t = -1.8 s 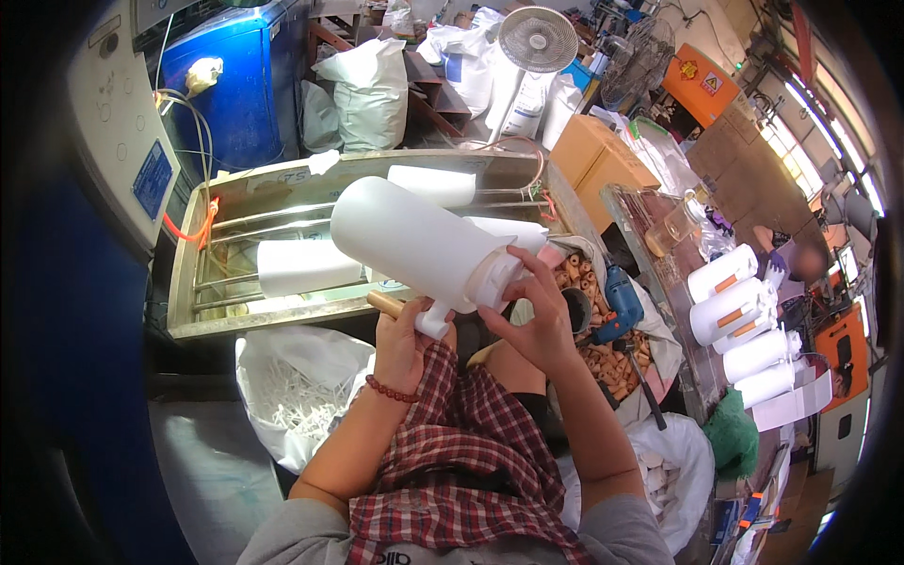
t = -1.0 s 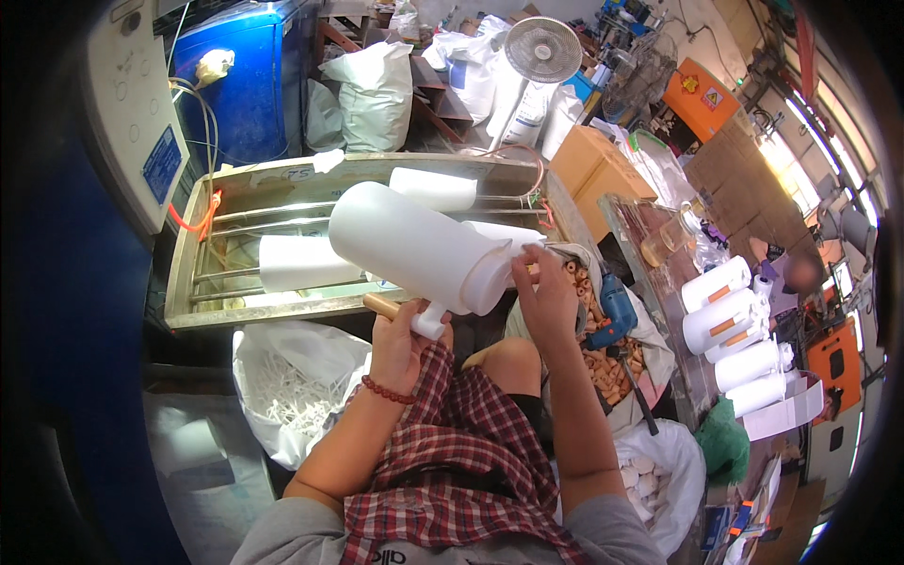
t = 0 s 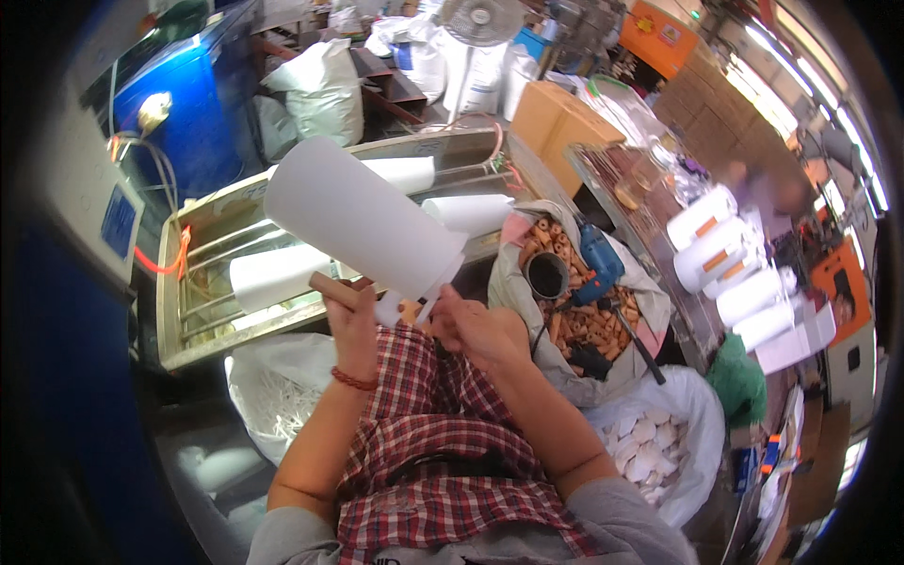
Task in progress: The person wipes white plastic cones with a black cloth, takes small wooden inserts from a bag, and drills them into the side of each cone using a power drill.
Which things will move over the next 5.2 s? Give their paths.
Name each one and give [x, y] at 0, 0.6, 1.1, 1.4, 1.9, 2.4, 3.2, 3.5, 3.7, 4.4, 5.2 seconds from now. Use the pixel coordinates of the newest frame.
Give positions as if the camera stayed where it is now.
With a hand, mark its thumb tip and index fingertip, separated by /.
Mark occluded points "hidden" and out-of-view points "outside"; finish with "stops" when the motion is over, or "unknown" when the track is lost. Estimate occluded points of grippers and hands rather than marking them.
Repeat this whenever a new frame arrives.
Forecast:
white plastic cone jug with wooden handle: [363, 220] [411, 407] [421, 400] [421, 400] [421, 400] [421, 400] [421, 400] [421, 400] [421, 400] [421, 400] [375, 406]
blue power drill: [600, 260] [600, 260] [598, 253] [607, 262] [651, 319] [645, 349] [527, 356] stops
left hand: [366, 292]/[350, 281] [392, 371]/[393, 365] [498, 283]/[497, 275] [528, 268]/[527, 263] [522, 289]/[523, 284] [528, 279]/[527, 275] [382, 302]/[381, 304] [389, 302]/[389, 303] [389, 303]/[388, 304] [390, 304]/[391, 305] [357, 341]/[352, 349]
right hand: [442, 292]/[431, 324] [600, 296]/[592, 299] [605, 266]/[585, 268] [610, 274]/[597, 275] [652, 347]/[637, 346] [649, 380]/[633, 375] [553, 382]/[530, 386] [553, 383]/[532, 384] [553, 383]/[532, 384] [553, 382]/[533, 383] [556, 379]/[541, 377]

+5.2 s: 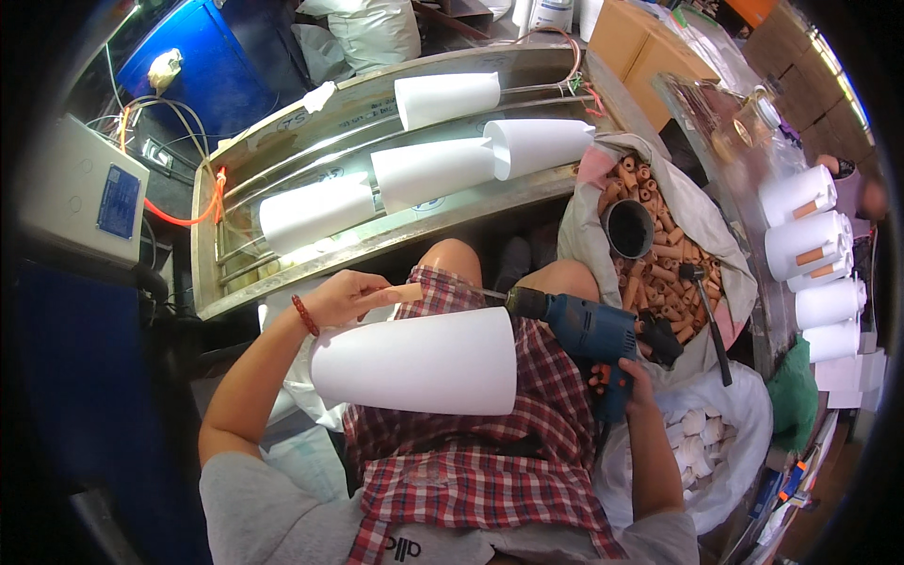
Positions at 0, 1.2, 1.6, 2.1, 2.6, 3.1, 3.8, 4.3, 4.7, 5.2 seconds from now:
white plastic cone jug with wooden handle: [415, 363] [428, 377] [435, 403] [470, 404] [508, 381] [483, 377] [781, 226] [790, 245] [805, 248] [820, 248]
blue power drill: [590, 328] [582, 322] [599, 328] [709, 244] [694, 230] stops
left hand: [395, 296]/[391, 302] [433, 310]/[422, 298] [428, 347]/[407, 331] [460, 374]/[426, 353] [479, 380]/[458, 344] [384, 304]/[371, 227] [375, 249]/[382, 238] [413, 273]/[415, 267] [405, 265]/[404, 264] [276, 290]/[263, 286]
right hand: [621, 360]/[605, 350] [617, 359]/[605, 345] [630, 370]/[621, 353] [713, 277]/[697, 271] [687, 255]/[687, 252] [448, 357]/[436, 322] [802, 231]/[795, 243] [780, 243]/[766, 254] [792, 233]/[783, 250] [764, 260]/[769, 263]

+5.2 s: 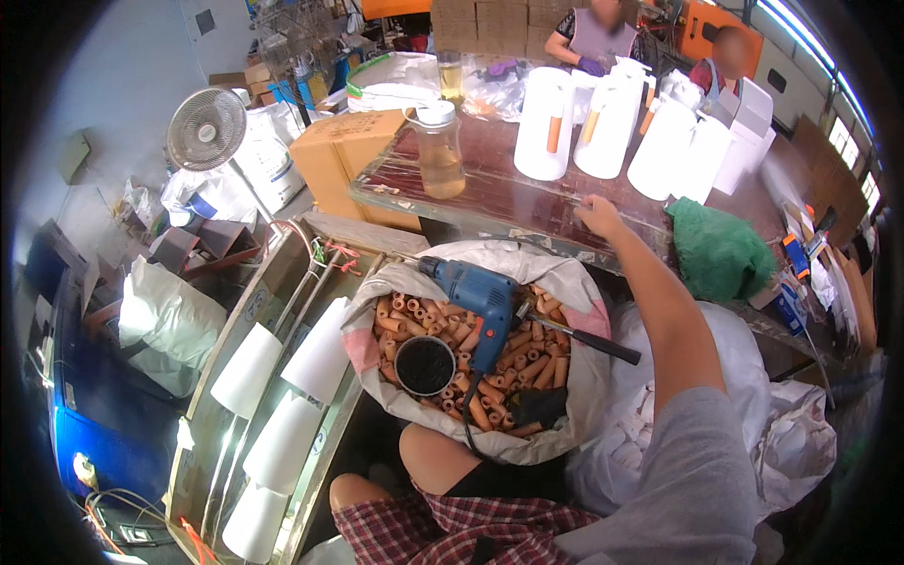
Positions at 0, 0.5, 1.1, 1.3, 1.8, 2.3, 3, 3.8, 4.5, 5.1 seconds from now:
white plastic cone jug: hidden hidden hidden outside outside outside outside [204, 467] [221, 440] [217, 439]
left hand: outside outside outside outside outside outside outside/[358, 560] [180, 505]/[185, 499] [231, 405]/[215, 406] [353, 323]/[360, 298]
right hand: [575, 211]/[583, 203] [532, 316]/[530, 297] [486, 404]/[484, 378] [482, 426]/[483, 399] [439, 477]/[422, 460] outside outside [355, 530]/[340, 523] [355, 530]/[340, 523] [368, 551]/[362, 543]

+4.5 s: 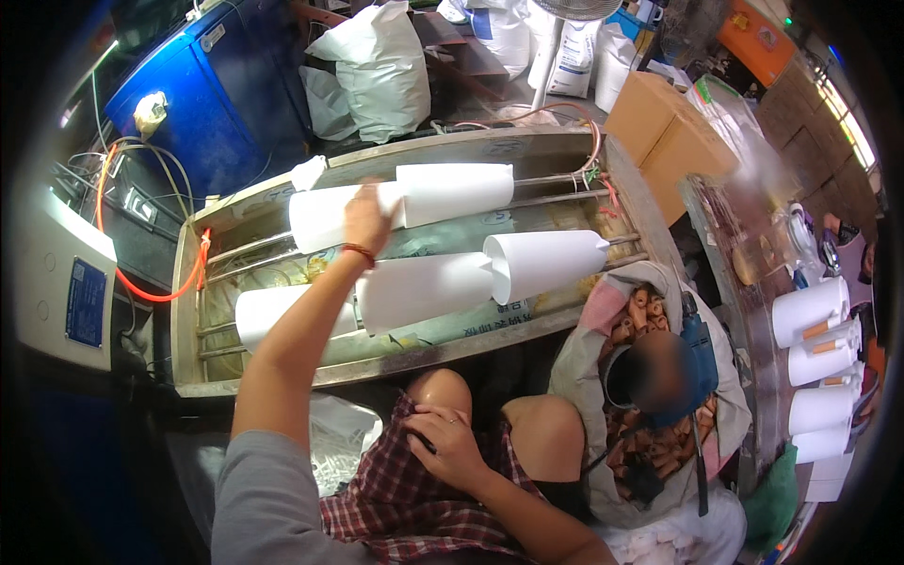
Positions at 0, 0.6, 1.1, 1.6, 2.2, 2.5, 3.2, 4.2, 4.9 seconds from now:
white plastic cone jug: [544, 263] [544, 263] [523, 260] [466, 291] [471, 259] [512, 394] [573, 372] [517, 436] [450, 520]
black cloth: [640, 480] [640, 480] [640, 480] [640, 480] [682, 443] [596, 304] [438, 275] [472, 377] [660, 469]
left hand: [398, 203]/[378, 187] [566, 256]/[591, 245] [531, 281]/[538, 266] [486, 247]/[465, 214] [369, 189]/[402, 210] [442, 261]/[446, 283] [432, 290]/[434, 269] [346, 367]/[363, 322] [361, 458]/[357, 434]
right hand: [414, 441]/[409, 423] [387, 456]/[386, 441] [365, 443]/[361, 428] [542, 453]/[544, 440] [689, 445]/[695, 430] [615, 326]/[636, 284] [454, 297]/[432, 253] [478, 434]/[464, 416] [657, 394]/[669, 378]

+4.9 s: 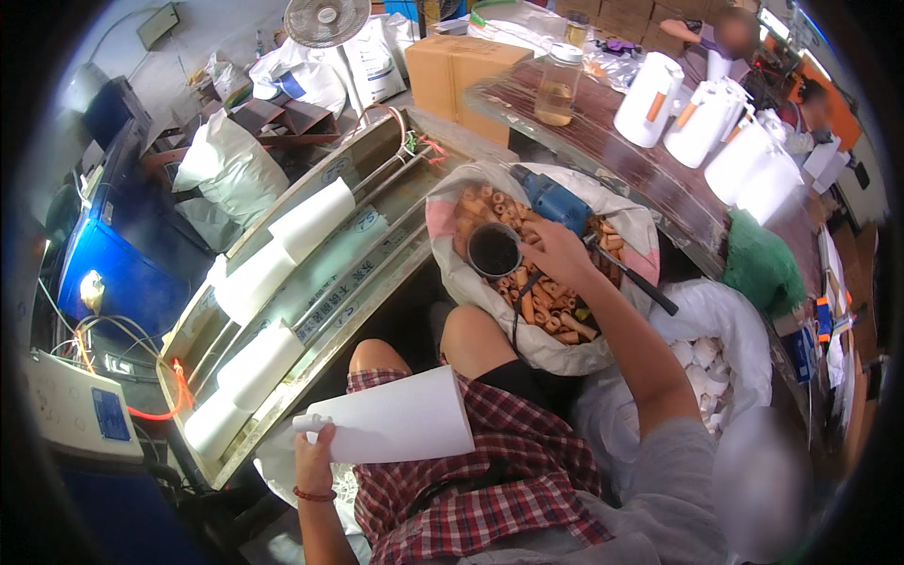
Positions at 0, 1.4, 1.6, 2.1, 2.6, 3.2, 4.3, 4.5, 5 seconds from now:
white plastic cone jug: [391, 420] [389, 448] [391, 448] [387, 451] [424, 427] [339, 329] [332, 323] [336, 329] [279, 355]
wooden handle insert: hidden [368, 399] [361, 396] [361, 408] [364, 400] hidden [350, 373] [359, 381] [324, 393]
round white plastic lid: hidden hidden hidden hidden hidden [690, 378] [564, 337] [387, 333] [356, 337]
left hand: [328, 423]/[323, 412] [351, 421]/[335, 410] [351, 417]/[333, 406] [357, 428]/[327, 406] [367, 417]/[358, 393] [293, 370]/[302, 355] [344, 363]/[357, 358] [347, 373]/[357, 362] [320, 383]/[324, 376]
right hand: [523, 248]/[529, 232] [379, 411]/[354, 389] [377, 409]/[353, 392] [378, 421]/[357, 388] [672, 376]/[684, 354] [680, 396]/[696, 370] [578, 358]/[572, 302] [404, 333]/[383, 293] [377, 369]/[359, 310]

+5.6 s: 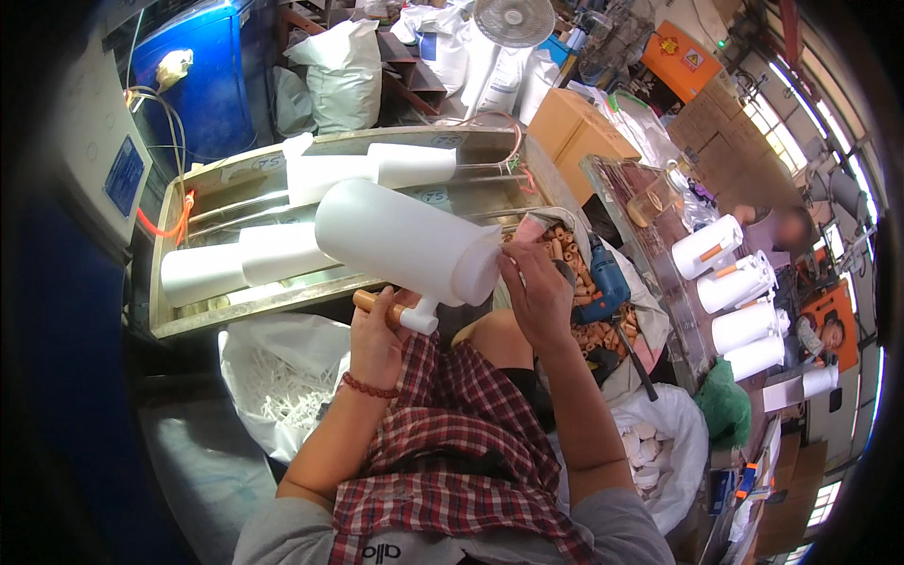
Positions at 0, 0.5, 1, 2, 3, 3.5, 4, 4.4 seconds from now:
blue power drill: [607, 277] [607, 277] [607, 277] [608, 284] [638, 308] [538, 347] [526, 346] [527, 345]
white plastic cone jug: [403, 242] [394, 241] [388, 245] [424, 389] stops
wooden handle insert: [376, 305] [367, 305] [365, 311] [414, 339] stops
left hand: [389, 290]/[390, 288] [377, 291]/[378, 285] [381, 299]/[367, 296] [465, 330]/[468, 317] [542, 266]/[537, 263] [411, 272]/[413, 271] [401, 281]/[403, 278] [403, 280]/[405, 280]
right hand: [502, 265]/[516, 238] [486, 297]/[504, 241] [459, 320]/[488, 280] [599, 312]/[583, 315] [645, 334]/[629, 331] [561, 375]/[538, 375] [552, 374]/[528, 377] [553, 374]/[529, 377]

